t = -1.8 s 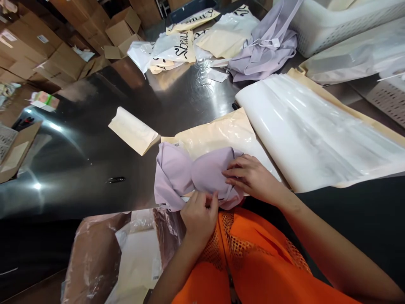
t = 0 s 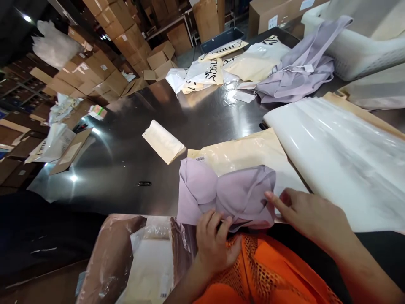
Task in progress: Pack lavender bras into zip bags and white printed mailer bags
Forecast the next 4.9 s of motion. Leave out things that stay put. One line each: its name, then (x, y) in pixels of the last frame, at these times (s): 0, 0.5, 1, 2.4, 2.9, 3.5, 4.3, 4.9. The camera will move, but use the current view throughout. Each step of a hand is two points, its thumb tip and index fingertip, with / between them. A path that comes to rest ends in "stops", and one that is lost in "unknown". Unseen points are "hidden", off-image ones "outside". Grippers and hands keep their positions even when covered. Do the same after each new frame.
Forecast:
lavender bra: (225, 194) (152, 190) (176, 118) (211, 180) (222, 178) (235, 186) (226, 181) (226, 181)
left hand: (237, 228)/(232, 216) (106, 205)/(129, 188) (57, 110)/(83, 88) (175, 201)/(170, 191) (178, 200)/(173, 192) (176, 178)/(172, 184) (255, 225)/(249, 206) (246, 224)/(247, 210)
right hand: (263, 190)/(280, 199) (254, 231)/(235, 234) (280, 143)/(250, 147) (266, 156)/(262, 163) (290, 160)/(286, 154) (309, 142)/(306, 157) (271, 138)/(269, 138) (373, 149)/(365, 144)

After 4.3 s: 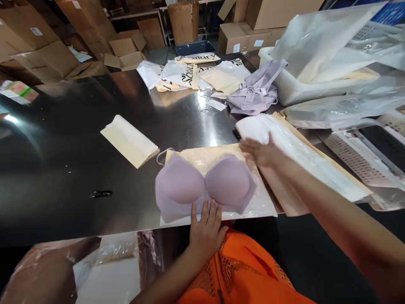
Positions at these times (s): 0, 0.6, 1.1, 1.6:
left hand: (227, 224)/(222, 207) (219, 224)/(220, 211) (226, 239)/(229, 234) (241, 231)/(241, 223)
right hand: (243, 145)/(240, 145) (305, 158)/(300, 154) (246, 199)/(256, 207) (247, 193)/(255, 203)

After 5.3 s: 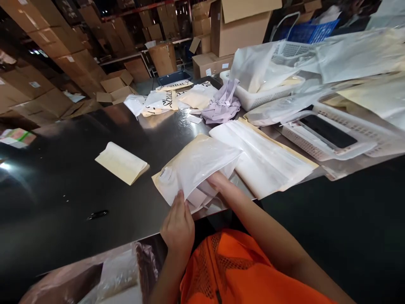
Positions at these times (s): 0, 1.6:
lavender bra: (196, 184) (194, 172)
frosted zip bag with cream backing: (196, 167) (190, 161)
left hand: (186, 204)/(183, 189) (166, 186)/(163, 177)
right hand: (198, 166)/(197, 165) (182, 144)/(183, 149)

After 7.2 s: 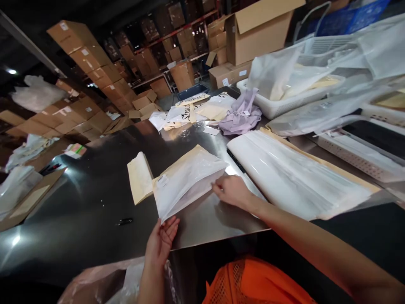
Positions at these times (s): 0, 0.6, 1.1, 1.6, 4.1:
frosted zip bag with cream backing: (187, 180) (180, 187) (189, 191) (189, 195) hidden
left hand: (162, 217)/(163, 220) (220, 203)/(225, 211) (211, 218)/(214, 229) (218, 230)/(216, 242) unknown
right hand: (213, 182)/(217, 187) (217, 196)/(224, 202) (213, 218)/(224, 225) (213, 228)/(220, 241) (177, 127)/(171, 111)

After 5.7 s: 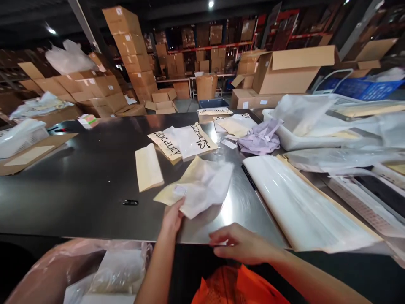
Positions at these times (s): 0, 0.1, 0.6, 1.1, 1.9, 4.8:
crumpled zip bag with printed cream backing: (197, 186) (199, 192) (196, 197) (196, 205) (216, 202) (201, 208)
left hand: (185, 195)/(182, 192) (182, 199)/(174, 193) (229, 235)/(228, 251) (235, 226)/(233, 242) (218, 235)/(218, 232) (235, 229)/(229, 211)
right hand: (215, 234)/(216, 236) (227, 245)/(227, 252) (237, 204)/(241, 211) unknown

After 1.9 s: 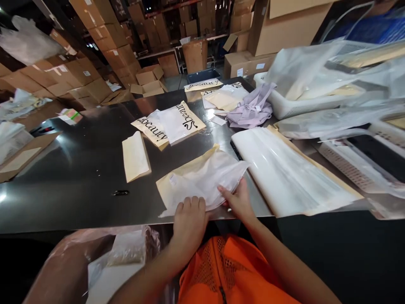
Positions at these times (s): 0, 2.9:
crumpled zip bag with printed cream backing: (201, 182) (189, 188)
left hand: (202, 212)/(203, 209) (221, 204)/(216, 188)

